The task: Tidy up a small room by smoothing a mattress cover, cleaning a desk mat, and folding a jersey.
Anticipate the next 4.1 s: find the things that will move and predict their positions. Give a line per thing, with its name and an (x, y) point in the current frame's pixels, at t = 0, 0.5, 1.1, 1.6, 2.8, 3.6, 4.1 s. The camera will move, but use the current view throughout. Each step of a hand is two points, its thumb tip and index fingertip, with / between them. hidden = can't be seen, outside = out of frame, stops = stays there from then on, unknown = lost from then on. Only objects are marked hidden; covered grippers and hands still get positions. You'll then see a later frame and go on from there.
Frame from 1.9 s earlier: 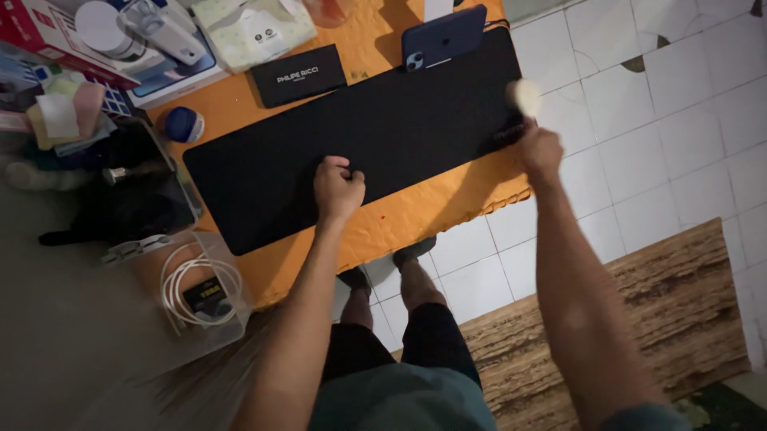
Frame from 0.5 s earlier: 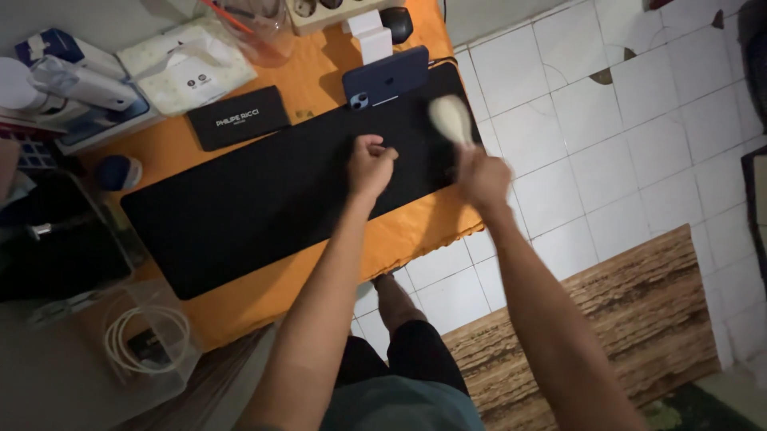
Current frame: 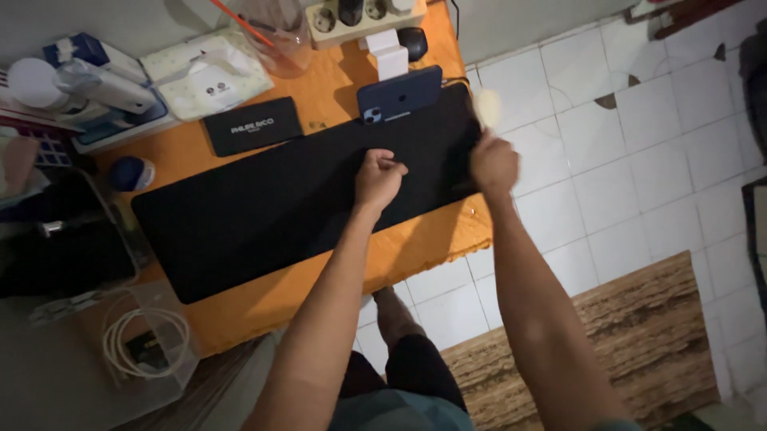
small cream brush: (487, 113) (452, 112) (307, 207) (417, 150) (208, 271) (268, 225) (288, 228)
left hand: (402, 167)/(390, 156) (406, 167)/(394, 154) (282, 212)/(277, 209) (210, 251)/(203, 248) (109, 285)/(108, 277) (132, 336)/(128, 331) (162, 396)/(160, 389)
right hand: (485, 126)/(484, 150) (468, 127)/(470, 146) (320, 227)/(337, 238) (417, 175)/(419, 188) (227, 274)/(255, 273) (281, 243)/(308, 246) (292, 253)/(311, 254)

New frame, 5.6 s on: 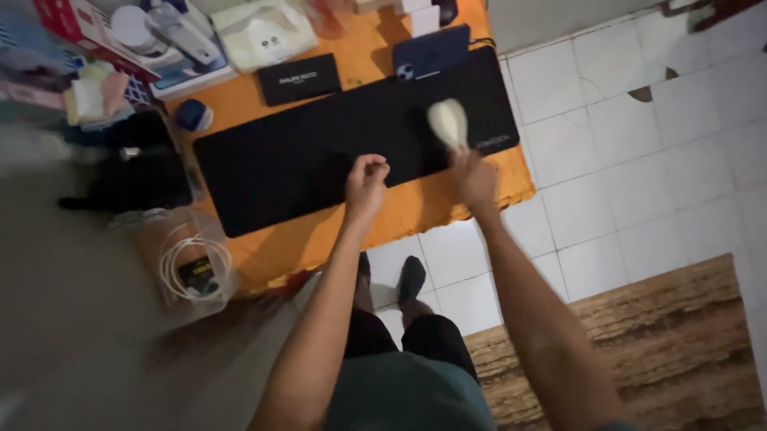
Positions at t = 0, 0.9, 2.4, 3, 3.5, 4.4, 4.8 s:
small cream brush: (451, 128) (511, 147) outside outside outside hidden hidden
left hand: (386, 166)/(384, 162) (350, 150)/(348, 147) (309, 65)/(287, 41) (300, 112)/(266, 95) (297, 129)/(255, 100) (591, 162)/(582, 114) outside
right hand: (458, 151)/(464, 161) (505, 163)/(511, 186) outside (329, 61)/(333, 50) (333, 104)/(337, 60) (647, 187)/(678, 165) outside

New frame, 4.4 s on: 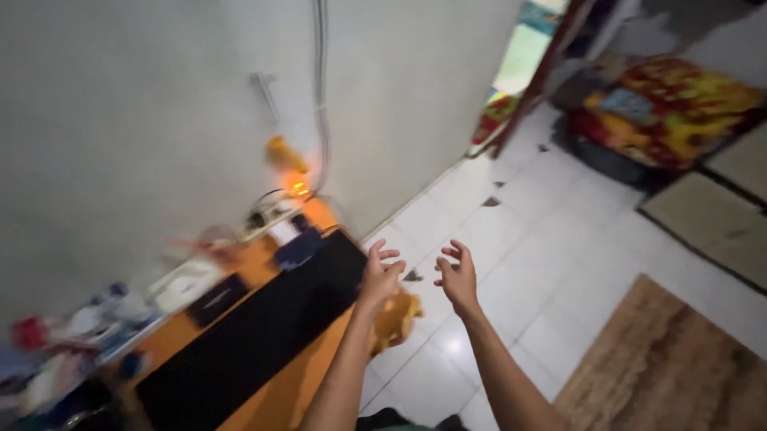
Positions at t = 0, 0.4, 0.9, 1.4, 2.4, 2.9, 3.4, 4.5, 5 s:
left hand: (403, 262)/(386, 240) (599, 255)/(583, 231) (731, 225)/(727, 217) outside outside outside outside outside outside
right hand: (439, 260)/(450, 242) (661, 282)/(674, 272) outside outside outside outside outside outside outside

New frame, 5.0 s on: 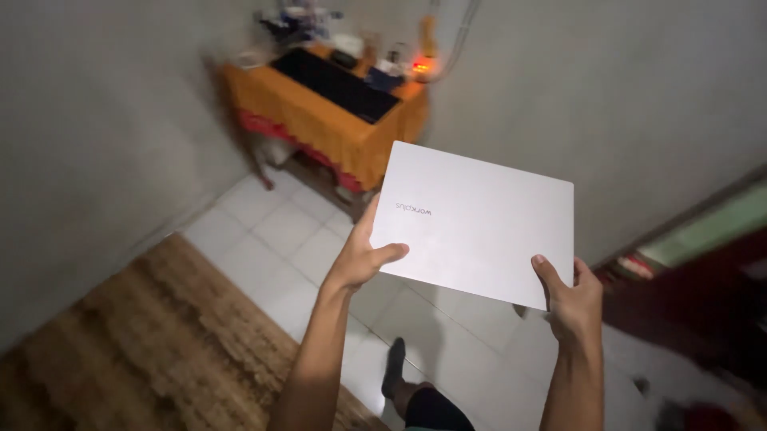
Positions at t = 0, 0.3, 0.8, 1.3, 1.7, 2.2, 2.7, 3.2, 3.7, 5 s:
silver laptop: (475, 224) (379, 175) (290, 106) (269, 51) (285, 43) (297, 64) (304, 69) (305, 76) (303, 71) hidden
left hand: (407, 249)/(399, 194) (325, 209)/(296, 161) (253, 136)/(226, 113) (233, 64)/(223, 50) (255, 45)/(252, 42) (275, 61)/(275, 61) (284, 74)/(285, 73) (280, 74)/(283, 74) (287, 72)/(287, 59) (473, 183)/(492, 175)
right hand: (538, 258)/(548, 252) (432, 191)/(447, 191) (331, 113)/(347, 92) (298, 58)/(315, 45) (308, 50)/(324, 45) (311, 75)/(331, 75) (314, 72)/(333, 74) (319, 89)/(336, 83) (316, 85)/(332, 78) (486, 207)/(497, 214)

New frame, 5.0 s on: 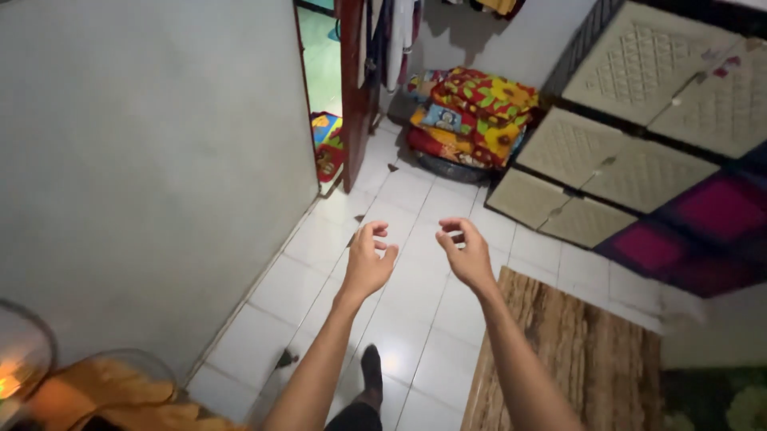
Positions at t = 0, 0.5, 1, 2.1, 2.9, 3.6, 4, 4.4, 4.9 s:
white and blue jersey: (401, 36) (401, 36) (401, 36) outside (525, 62) (620, 178) (630, 238) (630, 294) (660, 363)
left hand: (395, 248)/(384, 225) (423, 101)/(418, 89) outside outside outside (652, 85)/(655, 89) (700, 139)/(697, 156) (737, 221)/(714, 235) (766, 285)/outside
right hand: (438, 234)/(442, 225) (471, 98)/(472, 94) outside outside outside (680, 118)/(674, 120) (693, 185)/(692, 190) (700, 246)/(702, 257) (733, 348)/(733, 352)

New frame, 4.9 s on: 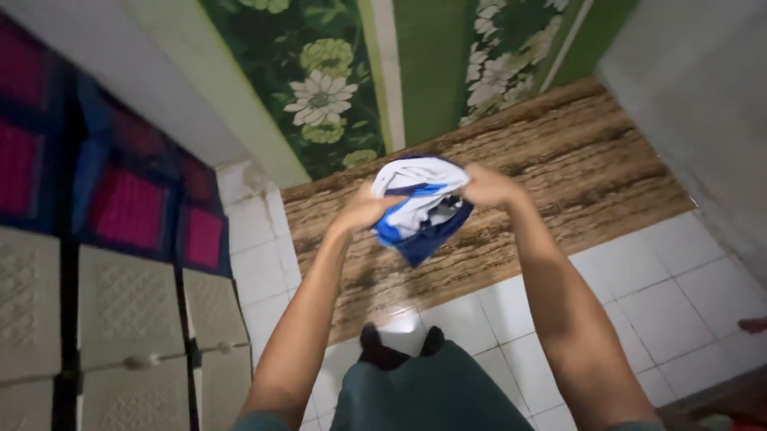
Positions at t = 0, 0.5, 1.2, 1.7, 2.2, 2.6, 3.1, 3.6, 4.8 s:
white and blue jersey: (421, 210) (454, 191) (437, 187) (402, 166) (450, 141) (509, 114) (449, 197) (424, 205) (554, 132)
left hand: (404, 195)/(407, 183) (441, 196)/(444, 173) (420, 191)/(430, 178) (403, 144)/(419, 137) (424, 157)/(411, 128) (424, 204)/(427, 178) (472, 166)/(475, 160) (389, 167)/(390, 158) (530, 122)/(531, 116)
right hand: (454, 190)/(447, 186) (495, 169)/(487, 171) (478, 165)/(477, 153) (442, 155)/(441, 155) (509, 80)/(491, 85) (665, 36)/(625, 39) (472, 184)/(490, 153) (512, 151)/(500, 142) (600, 81)/(593, 74)

